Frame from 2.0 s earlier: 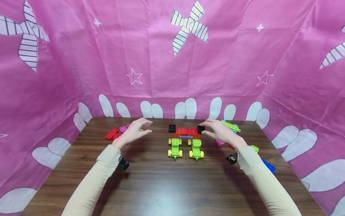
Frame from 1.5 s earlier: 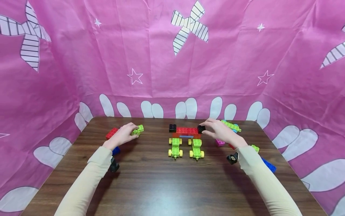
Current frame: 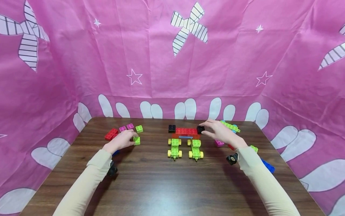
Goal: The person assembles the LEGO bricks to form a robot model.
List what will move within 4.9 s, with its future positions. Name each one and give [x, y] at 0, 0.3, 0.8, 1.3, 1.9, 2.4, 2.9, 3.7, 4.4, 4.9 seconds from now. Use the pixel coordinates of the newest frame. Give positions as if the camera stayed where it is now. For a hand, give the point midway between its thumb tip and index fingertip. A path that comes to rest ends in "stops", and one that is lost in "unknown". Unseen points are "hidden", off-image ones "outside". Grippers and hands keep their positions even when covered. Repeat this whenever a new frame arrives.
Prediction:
lime green square brick: [137, 141] [137, 141] [139, 139] [144, 134] [155, 127] [169, 124] [178, 124] [182, 126] stops
left hand: [139, 142] [139, 142] [141, 140] [145, 135] [157, 128] [171, 125] [180, 125] [185, 126] stops

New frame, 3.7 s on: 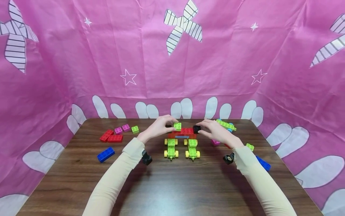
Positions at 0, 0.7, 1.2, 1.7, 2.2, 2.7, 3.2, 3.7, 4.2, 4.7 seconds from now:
right hand: [201, 129] [201, 129] [200, 129] [200, 130] [200, 129] [200, 129] [201, 130] [202, 129] [213, 128] [238, 131]

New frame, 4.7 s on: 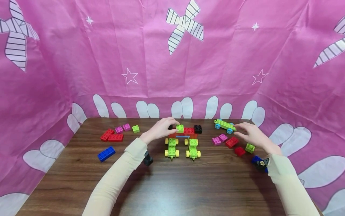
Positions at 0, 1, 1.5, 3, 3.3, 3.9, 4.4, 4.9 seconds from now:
lime green square brick: [250, 148] [249, 147] [249, 145] [223, 129] [216, 127] [205, 124] [196, 125] [190, 126]
right hand: [239, 131] [254, 148] [254, 147] [228, 129] [221, 127] [209, 125] [200, 125] [193, 127]

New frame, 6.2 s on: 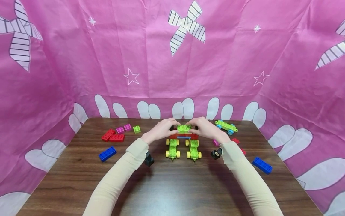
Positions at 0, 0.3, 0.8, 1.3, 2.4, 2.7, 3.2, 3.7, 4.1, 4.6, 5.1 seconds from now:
left hand: [184, 130] [184, 130] [184, 130] [184, 130] [184, 131] [184, 131] [184, 131] [184, 131] [182, 128] [174, 128] [151, 135]

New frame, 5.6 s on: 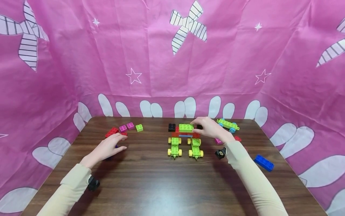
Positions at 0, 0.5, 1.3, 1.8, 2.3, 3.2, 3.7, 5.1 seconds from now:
long blue brick: [111, 151] [111, 151] [118, 150] [118, 150] [124, 143] [145, 126] [162, 120] [185, 124]
left hand: [128, 144] [117, 150] [119, 151] [116, 153] [122, 145] [142, 128] [160, 121] [183, 125]

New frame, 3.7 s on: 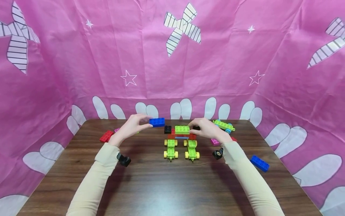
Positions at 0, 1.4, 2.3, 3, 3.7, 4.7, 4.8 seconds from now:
long blue brick: [157, 122] [180, 126] [182, 127] stops
left hand: [155, 123] [179, 126] [182, 127] stops

